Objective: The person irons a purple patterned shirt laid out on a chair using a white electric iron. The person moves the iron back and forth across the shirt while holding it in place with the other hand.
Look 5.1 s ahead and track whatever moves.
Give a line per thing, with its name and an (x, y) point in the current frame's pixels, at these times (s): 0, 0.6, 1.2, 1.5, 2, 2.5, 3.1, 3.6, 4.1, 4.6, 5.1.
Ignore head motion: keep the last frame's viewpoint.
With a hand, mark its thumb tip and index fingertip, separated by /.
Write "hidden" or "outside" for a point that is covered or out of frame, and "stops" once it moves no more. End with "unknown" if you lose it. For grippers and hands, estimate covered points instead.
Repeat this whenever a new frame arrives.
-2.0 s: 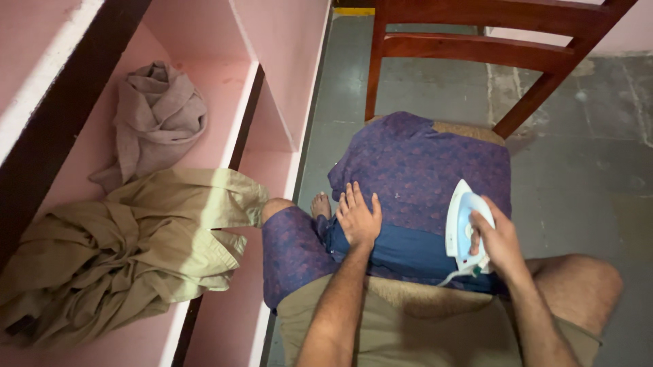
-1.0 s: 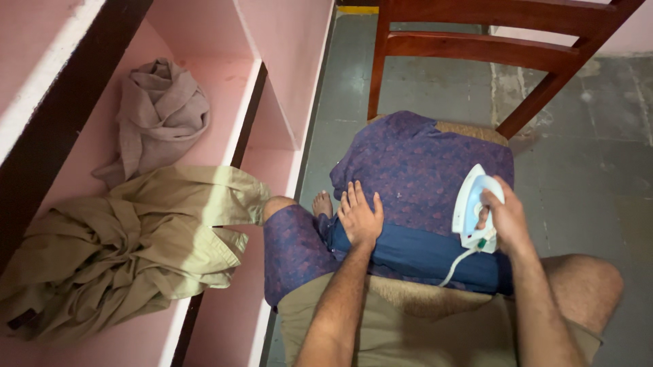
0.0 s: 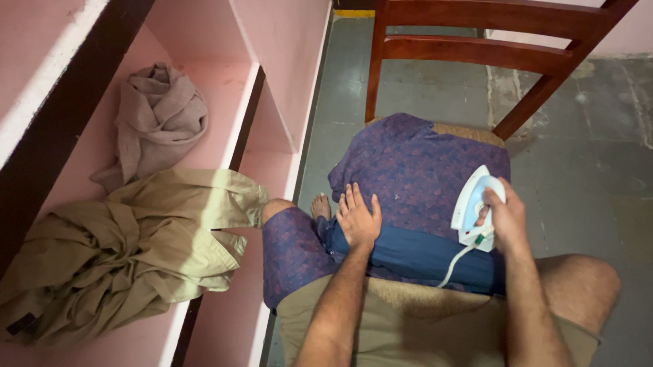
white and blue electric iron: (476, 208) (465, 218) (464, 205) (444, 211) (429, 207) (409, 178) (383, 209) (375, 218) (367, 187) (366, 192) (376, 228)
left hand: (374, 198)/(353, 184) (374, 197)/(353, 183) (374, 199)/(353, 183) (422, 201)/(411, 188) (443, 196)/(422, 171) (411, 163)/(410, 146) (386, 193)/(382, 178) (377, 200)/(370, 188) (368, 166)/(363, 157) (365, 169)/(360, 159) (381, 210)/(374, 196)
right hand: (487, 192)/(495, 177) (473, 202)/(481, 188) (474, 185)/(478, 175) (465, 194)/(454, 188) (492, 202)/(532, 196) (485, 205)/(507, 197) stops

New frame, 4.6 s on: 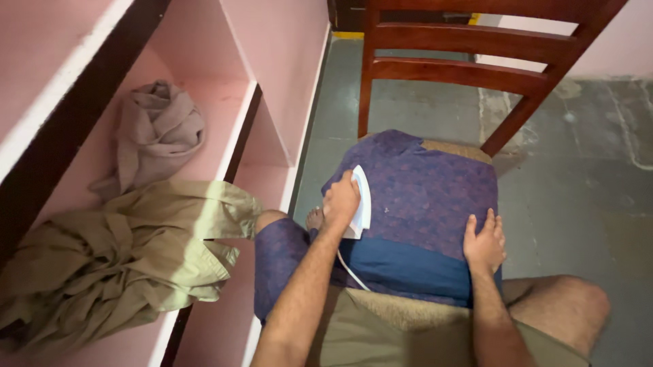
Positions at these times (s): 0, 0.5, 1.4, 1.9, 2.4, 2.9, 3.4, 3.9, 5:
white and blue electric iron: (356, 203) (365, 238) (398, 209) (395, 202) (383, 237) (383, 235) (396, 193) (399, 216) (404, 206)
left hand: (354, 180)/(350, 170) (369, 221)/(363, 206) (411, 191)/(404, 186) (404, 179)/(397, 173) (391, 224)/(385, 210) (392, 218)/(385, 207) (405, 172)/(398, 165) (411, 199)/(404, 182) (416, 187)/(410, 180)

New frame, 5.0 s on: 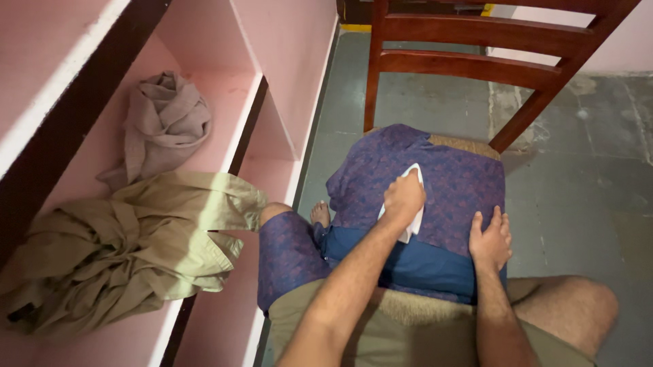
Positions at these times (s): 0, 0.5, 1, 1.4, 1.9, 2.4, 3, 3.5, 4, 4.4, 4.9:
white and blue electric iron: (408, 203) (401, 200) (377, 235) (374, 238) (362, 203) (364, 219) (369, 237) (368, 197) (372, 221) (374, 236) (379, 213)
left hand: (420, 184)/(414, 177) (409, 180)/(402, 168) (384, 226)/(375, 207) (377, 219)/(367, 203) (363, 180)/(355, 169) (365, 200)/(357, 186) (373, 218)/(364, 203) (372, 173)/(362, 161) (377, 202)/(367, 187) (382, 219)/(372, 202) (388, 187)/(374, 178)

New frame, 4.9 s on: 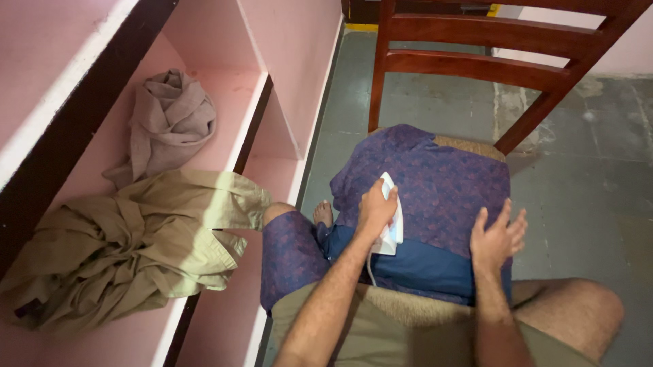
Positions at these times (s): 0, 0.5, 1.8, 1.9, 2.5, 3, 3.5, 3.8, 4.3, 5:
white and blue electric iron: (387, 214) (383, 212) (503, 223) (495, 222) (407, 195) (392, 231) (448, 214) (491, 229) (499, 253) (453, 194)
left hand: (396, 188)/(382, 178) (354, 196)/(350, 191) (356, 203)/(342, 197) (356, 204)/(343, 197) (353, 208)/(336, 206) stops
right hand: (483, 210)/(512, 200) (380, 213)/(397, 194) (518, 211)/(529, 195) (507, 210)/(515, 192) (405, 190)/(410, 165) (392, 237)/(394, 206) (453, 211)/(469, 187) (504, 218)/(518, 203) (513, 242)/(527, 229) (458, 186)/(467, 164)

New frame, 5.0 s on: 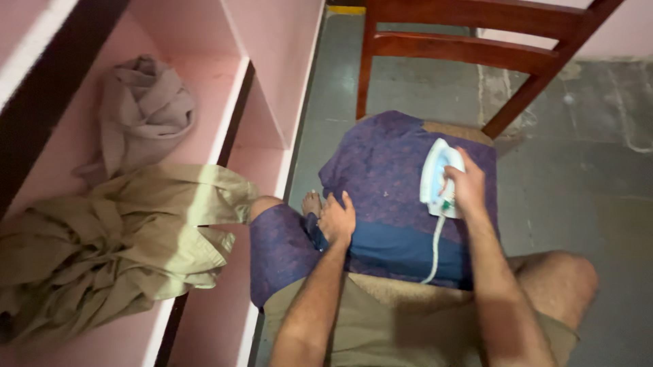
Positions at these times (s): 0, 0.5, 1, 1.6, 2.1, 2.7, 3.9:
white and blue electric iron: (442, 178) (368, 170) (345, 203) (360, 186) (378, 218) (484, 224) (461, 178)
left hand: (345, 195)/(330, 195) (337, 195)/(330, 194) (318, 195)/(324, 198) (334, 195)/(330, 192) (341, 193)/(331, 187) (376, 201)/(363, 179) (376, 199)/(347, 182)
right hand: (447, 171)/(455, 148) (361, 162)/(363, 137) (336, 199)/(341, 172) (354, 178)/(362, 154) (375, 223)/(383, 193) (495, 211)/(509, 194) (466, 167)/(478, 146)

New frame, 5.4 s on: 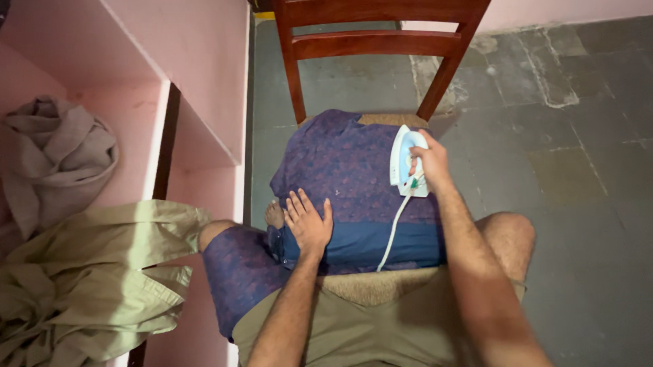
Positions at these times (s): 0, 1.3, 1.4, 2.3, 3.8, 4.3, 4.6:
white and blue electric iron: (409, 161) (412, 205) (398, 203) (365, 201) (323, 173) (311, 181) (308, 195)
left hand: (326, 202)/(297, 189) (326, 199)/(297, 186) (326, 199)/(297, 186) (381, 192)/(349, 172) (321, 156)/(317, 139) (309, 166)/(302, 149) (304, 183)/(294, 165)
right hand: (412, 150)/(416, 129) (413, 203)/(417, 175) (398, 201)/(401, 174) (415, 181)/(419, 173) (413, 191)/(433, 180) stops

